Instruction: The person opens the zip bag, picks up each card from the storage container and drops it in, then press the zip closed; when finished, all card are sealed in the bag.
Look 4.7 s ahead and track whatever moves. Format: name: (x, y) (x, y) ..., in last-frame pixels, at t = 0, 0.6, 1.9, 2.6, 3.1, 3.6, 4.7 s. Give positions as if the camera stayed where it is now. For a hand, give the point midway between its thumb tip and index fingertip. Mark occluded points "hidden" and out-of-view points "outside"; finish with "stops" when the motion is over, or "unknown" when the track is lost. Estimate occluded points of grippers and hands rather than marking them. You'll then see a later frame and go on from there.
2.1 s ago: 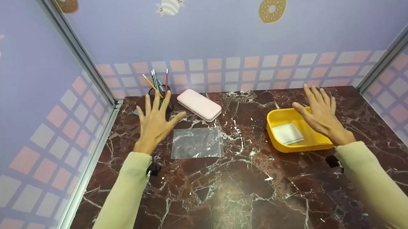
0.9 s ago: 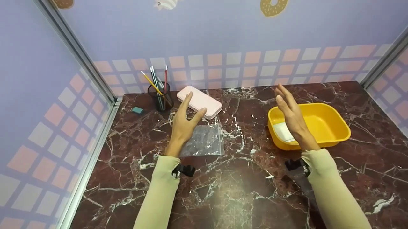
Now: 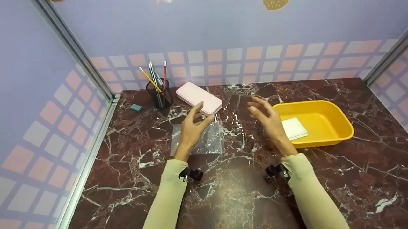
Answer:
clear plastic zip bag: (203, 139) (203, 139) (200, 141) (197, 142) (201, 140) (203, 135) (206, 131)
left hand: (206, 106) (211, 116) (217, 130) (218, 129) stops
right hand: (250, 101) (234, 116) (225, 129) (220, 132) (221, 133) (222, 129) (224, 127)

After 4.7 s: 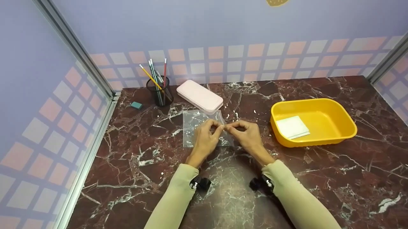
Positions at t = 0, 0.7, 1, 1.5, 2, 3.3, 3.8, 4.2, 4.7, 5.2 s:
clear plastic zip bag: (206, 128) (207, 127) (209, 128) (206, 116) (207, 113) (219, 110) (224, 109) (224, 109) (222, 107) (224, 118)
left hand: (220, 125) (219, 124) (219, 122) (220, 120) (218, 121) (213, 120) (209, 119) (207, 117) (215, 116) (218, 110)
right hand: (224, 125) (226, 124) (227, 122) (224, 123) (231, 120) (237, 120) (244, 118) (245, 117) (239, 111) (234, 111)

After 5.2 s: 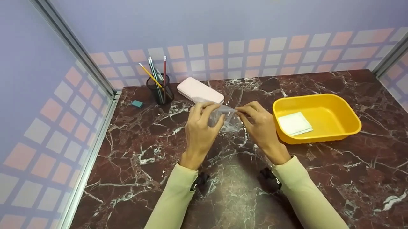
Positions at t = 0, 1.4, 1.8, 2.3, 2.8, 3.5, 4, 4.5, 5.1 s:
clear plastic zip bag: (224, 116) (237, 109) (237, 104) (233, 105) stops
white square card: (295, 123) (295, 123) (295, 123) (295, 123) (295, 123) (295, 123) (292, 125) (293, 122) (289, 101)
left hand: (218, 108) (220, 105) (218, 96) (212, 95) stops
right hand: (235, 108) (251, 95) (252, 88) (274, 84) (282, 100) (280, 119) (283, 119) (284, 115) (291, 88)

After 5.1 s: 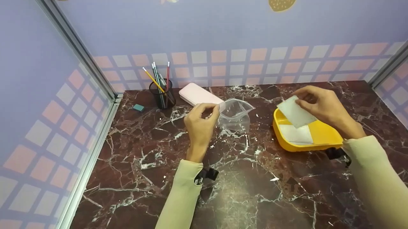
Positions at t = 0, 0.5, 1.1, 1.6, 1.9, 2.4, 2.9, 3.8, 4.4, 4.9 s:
white square card: (296, 111) (281, 98) (262, 91) (245, 97) (238, 101) (234, 106) (234, 111) (234, 117) stops
right hand: (292, 97) (291, 86) (282, 80) (263, 86) (256, 90) (250, 98) (246, 105) (250, 105) (275, 103) (283, 114)

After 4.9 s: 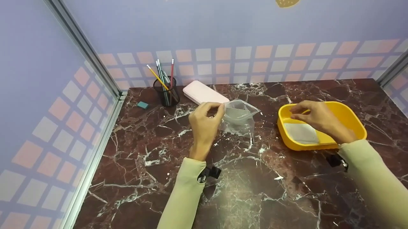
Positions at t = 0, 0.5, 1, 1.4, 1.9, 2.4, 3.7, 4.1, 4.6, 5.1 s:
white square card: (238, 117) (238, 117) (238, 117) (237, 117) (237, 125) stops
white square card: (301, 132) (301, 132) (301, 132) (302, 132) (302, 131) (304, 125) (284, 102) (271, 96) (258, 90) (247, 94)
right hand: (288, 112) (287, 123) (287, 126) (289, 123) (291, 118) (295, 108) (296, 90) (286, 85) (276, 80) (266, 84)

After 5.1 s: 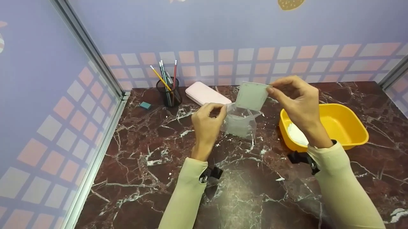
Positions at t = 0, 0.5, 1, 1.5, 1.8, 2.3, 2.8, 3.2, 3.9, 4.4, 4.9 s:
white square card: (238, 127) (239, 127) (238, 127) (237, 128) (237, 128) (236, 129) (234, 132) (232, 135) (236, 131) stops
white square card: (251, 96) (246, 100) (243, 103) (240, 106) (239, 107) (238, 115) (236, 119) (236, 121) (237, 117) stops
right hand: (269, 86) (262, 90) (258, 94) (254, 97) (254, 98) (249, 106) (247, 110) (244, 112) (259, 104) (283, 107) (293, 115)

